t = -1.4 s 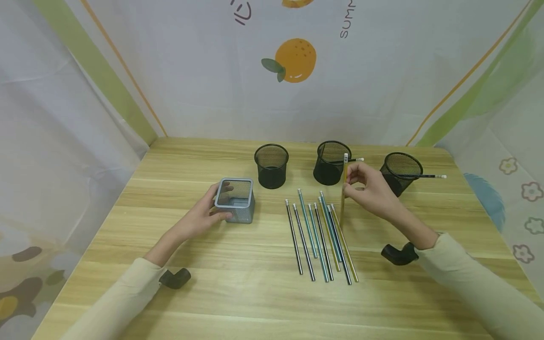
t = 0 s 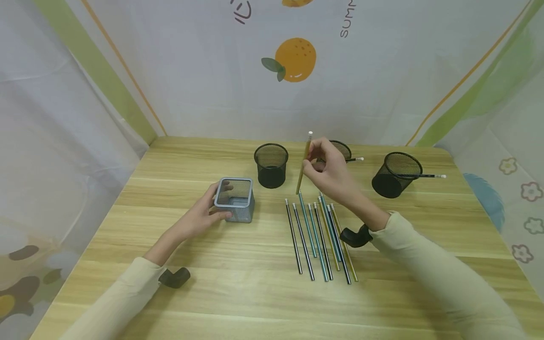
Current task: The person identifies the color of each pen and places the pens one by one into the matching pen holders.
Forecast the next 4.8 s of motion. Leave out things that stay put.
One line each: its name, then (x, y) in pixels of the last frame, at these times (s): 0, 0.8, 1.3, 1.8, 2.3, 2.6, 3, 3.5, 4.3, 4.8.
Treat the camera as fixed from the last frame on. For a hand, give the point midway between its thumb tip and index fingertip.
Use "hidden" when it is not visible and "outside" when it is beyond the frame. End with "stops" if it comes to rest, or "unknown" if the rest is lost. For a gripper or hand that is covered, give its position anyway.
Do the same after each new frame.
yellow pencil with white eraser: (303, 163) (284, 142) (281, 135) (280, 144) (269, 167) stops
right hand: (303, 159) (280, 137) (277, 130) (276, 138) (275, 143) (279, 143) (297, 146) (315, 157) (332, 171) (340, 181)

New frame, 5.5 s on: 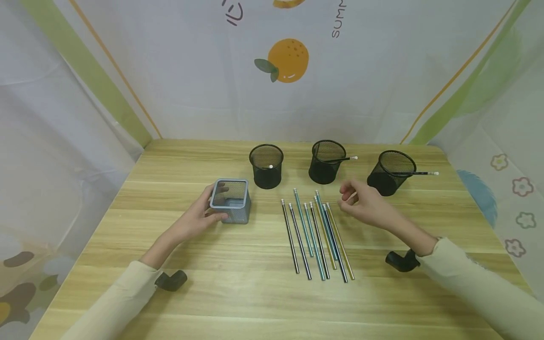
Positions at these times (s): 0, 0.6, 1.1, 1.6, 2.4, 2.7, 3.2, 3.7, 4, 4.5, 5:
yellow pencil with white eraser: (341, 241) (341, 241) (341, 241) (342, 240) (345, 239) (347, 236) (351, 231) (351, 225) (351, 221) (351, 213) (349, 203)
right hand: (337, 200) (333, 214) (330, 217) (332, 217) (330, 217) (333, 214) (338, 208) (340, 201) (341, 197) (340, 189) (340, 182)

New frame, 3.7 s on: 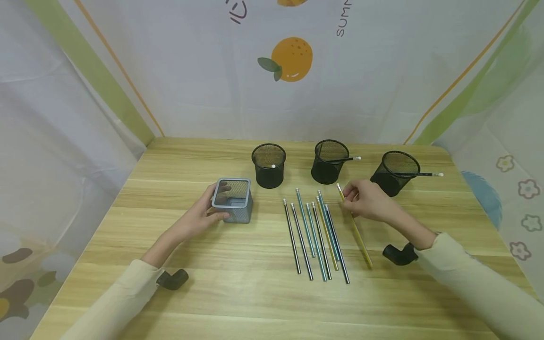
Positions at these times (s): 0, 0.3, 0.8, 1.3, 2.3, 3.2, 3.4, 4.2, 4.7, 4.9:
yellow pencil with white eraser: (354, 226) (354, 222) (354, 213) (352, 204) (342, 184) (323, 172) (316, 171) (294, 151) (290, 136) (288, 136)
right hand: (343, 202) (344, 198) (343, 190) (343, 182) (341, 169) (324, 162) (317, 160) (292, 141) (290, 127) (288, 126)

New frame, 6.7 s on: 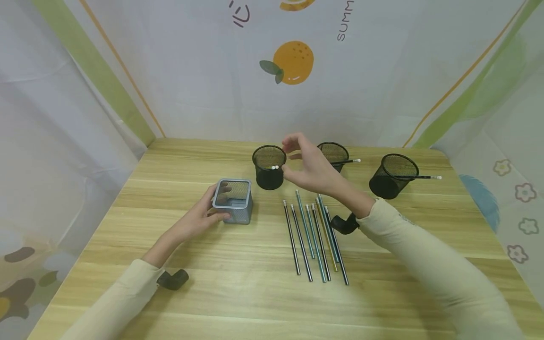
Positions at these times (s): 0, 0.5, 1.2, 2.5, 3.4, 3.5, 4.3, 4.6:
right hand: (279, 156) (300, 162) (321, 172) (339, 197) (333, 217) (332, 217) (329, 219) (332, 222)

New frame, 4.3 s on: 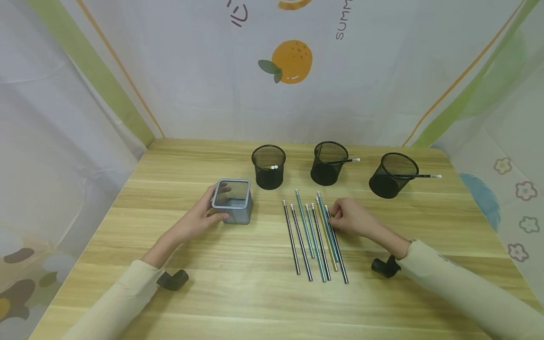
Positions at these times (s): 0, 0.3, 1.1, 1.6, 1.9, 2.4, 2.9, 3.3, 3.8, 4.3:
dark blue pencil with white eraser: (337, 245) (341, 244) (351, 242) (354, 236) (358, 231) (370, 215) (386, 185) (400, 169) (419, 147) (431, 134)
right hand: (328, 219) (332, 221) (336, 219) (340, 213) (344, 208) (362, 192) (387, 166) (406, 151) (431, 129) (446, 120)

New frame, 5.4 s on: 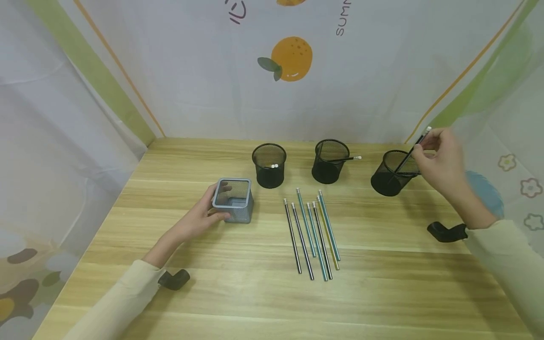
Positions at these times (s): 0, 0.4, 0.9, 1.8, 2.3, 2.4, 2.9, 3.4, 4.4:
dark blue pencil with white eraser: (410, 153) (408, 156) (393, 172) stops
right hand: (418, 144) (416, 145) (417, 137) (380, 161) (356, 183) (353, 187) (341, 198) (330, 196) (323, 205)

